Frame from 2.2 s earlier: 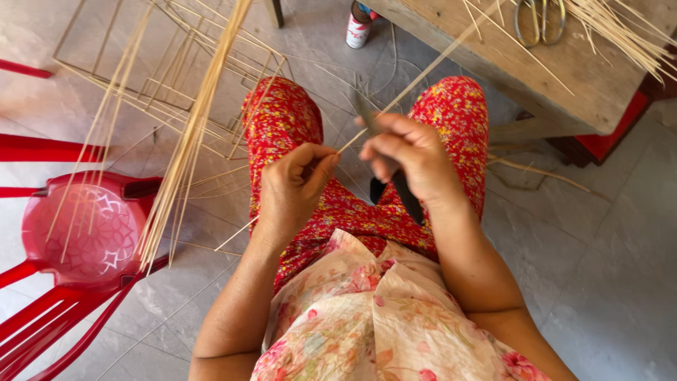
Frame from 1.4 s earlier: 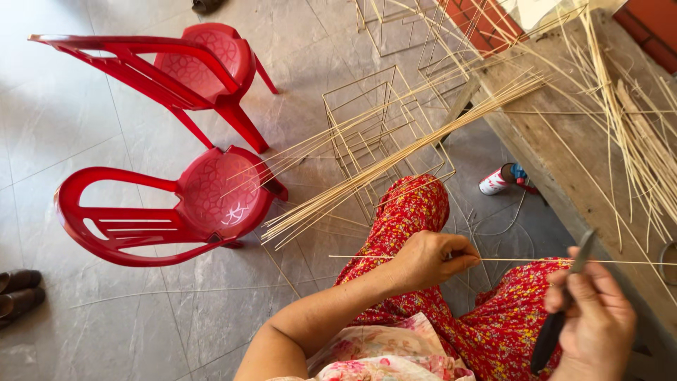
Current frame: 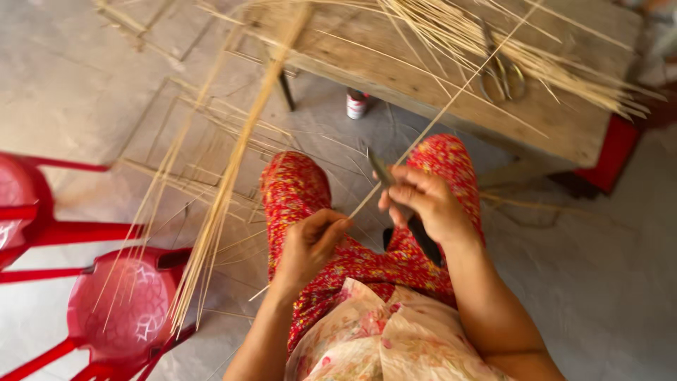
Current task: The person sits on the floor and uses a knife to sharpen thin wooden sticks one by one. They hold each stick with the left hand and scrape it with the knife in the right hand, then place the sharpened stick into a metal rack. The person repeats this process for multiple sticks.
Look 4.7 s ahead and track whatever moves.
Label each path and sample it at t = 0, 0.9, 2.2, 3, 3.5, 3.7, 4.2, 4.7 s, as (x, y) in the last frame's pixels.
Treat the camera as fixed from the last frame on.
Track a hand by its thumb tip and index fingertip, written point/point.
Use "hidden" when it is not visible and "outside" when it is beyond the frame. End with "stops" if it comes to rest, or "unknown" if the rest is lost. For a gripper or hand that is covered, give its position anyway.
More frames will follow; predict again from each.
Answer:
black-handled knife: (406, 210) (392, 221) (406, 206) (386, 218) (390, 213) (420, 188) (402, 206) (398, 203)
thin wooden stick: (400, 161) (377, 186) (370, 197) (362, 197) (363, 199) (374, 194) (368, 198) (367, 198)
right hand: (395, 189)/(381, 177) (378, 206)/(364, 188) (397, 187)/(384, 174) (374, 203)/(362, 190) (385, 194)/(373, 180) (417, 167)/(407, 149) (393, 187)/(386, 175) (390, 184)/(383, 176)

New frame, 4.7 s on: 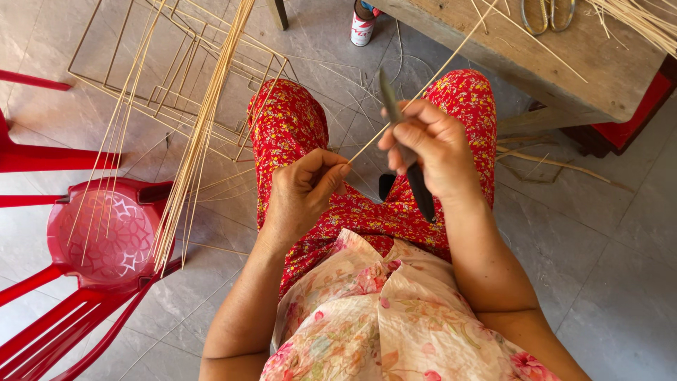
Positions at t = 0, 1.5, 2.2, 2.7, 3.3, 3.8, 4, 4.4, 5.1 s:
black-handled knife: (406, 147) (380, 162) stops
thin wooden stick: (370, 142) (354, 141) (106, 148) (118, 157) hidden hidden hidden hidden hidden
left hand: (345, 165)/(346, 167) (341, 160)/(342, 150) (93, 203)/(90, 196) (105, 214)/(105, 211) (105, 208)/(86, 203) (205, 105)/(198, 104) (202, 101)/(198, 103) (198, 97)/(197, 104) (186, 84)/(183, 80)
right hand: (398, 125)/(389, 115) (371, 141)/(360, 122) (365, 136)/(356, 124) (370, 136)/(362, 125) (366, 136)/(356, 126) stops

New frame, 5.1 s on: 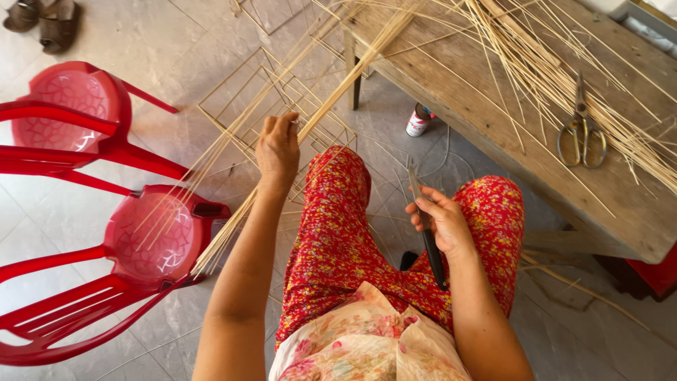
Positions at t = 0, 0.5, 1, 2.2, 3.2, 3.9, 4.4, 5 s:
black-handled knife: (426, 226) (431, 223) (443, 222) (458, 225) (460, 225) (468, 220) (492, 218) (510, 219)
thin wooden stick: (303, 125) (307, 115) (401, 154) (395, 208) (377, 217) (359, 228) (362, 230) (352, 222)
left hand: (297, 119)/(296, 115) (312, 118)/(310, 114) (376, 173)/(379, 166) (400, 207)/(404, 205) (386, 215)/(390, 218) (385, 218)/(390, 219) (383, 223)/(386, 223) (365, 217)/(371, 216)
right hand: (420, 199)/(413, 189) (422, 195)/(416, 196) (439, 190)/(430, 176) (455, 194)/(446, 174) (455, 203)/(449, 179) (465, 199)/(461, 177) (491, 198)/(490, 177) (516, 195)/(524, 161)

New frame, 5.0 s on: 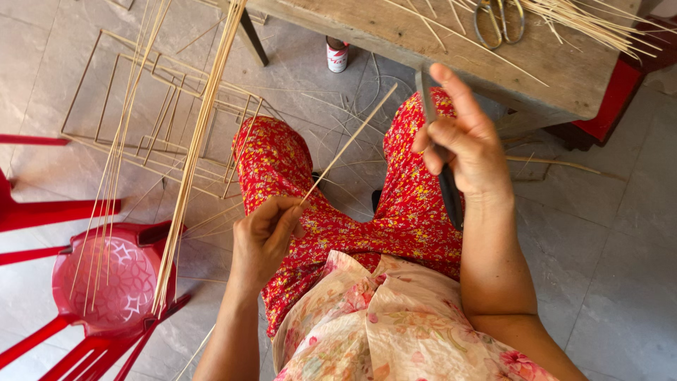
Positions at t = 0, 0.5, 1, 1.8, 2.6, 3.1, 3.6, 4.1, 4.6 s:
black-handled knife: (440, 150) (398, 167) (392, 168) (445, 124) (390, 153) (436, 123) (392, 151) (411, 130) (411, 132)
thin wooden stick: (286, 220) (295, 223) (287, 216) (286, 197) (306, 168) (306, 171) (333, 145) (334, 143) (329, 157)
left hand: (297, 209)/(304, 204) (314, 202)/(319, 198) (315, 182)/(321, 179) (298, 186)/(303, 187) (303, 175)/(305, 176) (306, 173)/(309, 174) (321, 160)/(322, 160) (318, 162)/(318, 160) (320, 167)/(327, 168)
right hand: (436, 124)/(433, 79) (383, 148)/(368, 127) (380, 149)/(364, 119) (442, 95)/(429, 72) (379, 133)/(363, 111) (427, 87)/(414, 56) (376, 130)/(360, 113) (398, 105)/(383, 83) (397, 106)/(382, 86)

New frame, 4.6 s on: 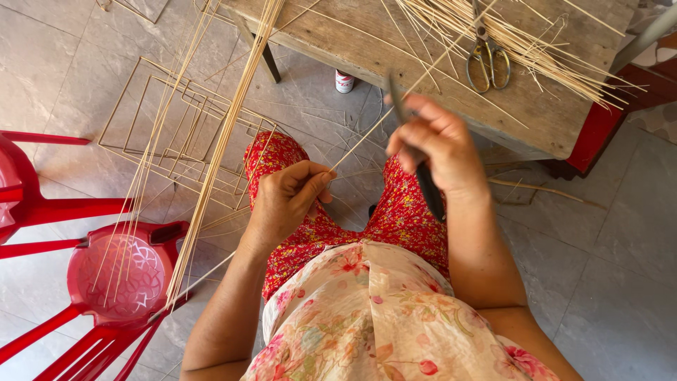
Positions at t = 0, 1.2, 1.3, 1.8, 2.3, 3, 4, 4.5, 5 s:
black-handled knife: (416, 150) (386, 173) (382, 173) (394, 162) (381, 170) (422, 132) (418, 133) (414, 136) (405, 143)
thin wooden stick: (336, 166) (335, 168) (339, 160) (338, 157) (337, 158) (343, 146) (344, 142) (347, 142) (352, 134)
left hand: (327, 175)/(332, 176) (333, 168)/(339, 172) (332, 167)/(339, 168) (328, 167)/(332, 169) (328, 166)/(332, 167) (326, 163)/(327, 164) (320, 163)/(322, 161) (324, 164)/(325, 161) (325, 160)/(324, 155)
right hand: (405, 125)/(392, 105) (371, 155)/(354, 137) (367, 157)/(351, 137) (379, 142)/(363, 128) (368, 155)/(352, 136) (414, 106)/(402, 82) (410, 107)/(397, 83) (402, 112)/(390, 92) (392, 120)/(379, 100)

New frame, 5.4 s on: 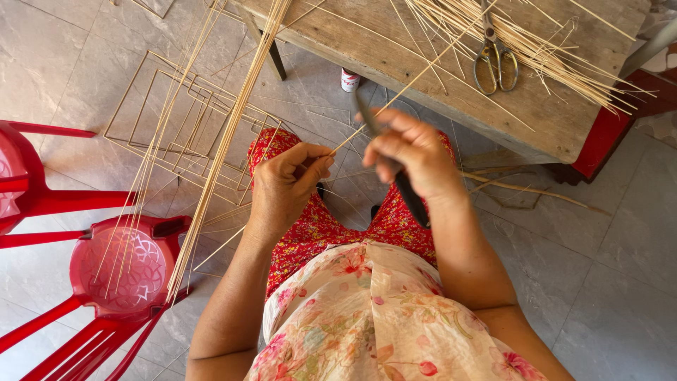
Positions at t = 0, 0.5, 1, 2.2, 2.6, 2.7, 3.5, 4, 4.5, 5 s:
black-handled knife: (392, 161) (392, 158) (392, 158) (405, 144) (404, 143) (400, 150) (406, 147) (408, 143) (415, 139) (411, 144)
thin wooden stick: (357, 132) (368, 125) (371, 121) (376, 119) (373, 120) (375, 119) stops
left hand: (328, 160)/(328, 154) (337, 158)/(336, 153) (334, 156)/(333, 153) (337, 158)/(339, 162) (337, 157)/(339, 161) (339, 155)/(341, 159) (330, 160)/(332, 159) (331, 160)/(332, 161) (331, 160)/(332, 161) (323, 159)/(325, 158)
right hand: (376, 136)/(363, 120) (377, 137)/(362, 117) (376, 134)/(362, 120) (394, 124)/(381, 104) (392, 123)/(379, 103) (390, 129)/(376, 109) (393, 128)/(381, 105) (397, 123)/(384, 101) (406, 116)/(395, 92) (401, 122)/(389, 98)

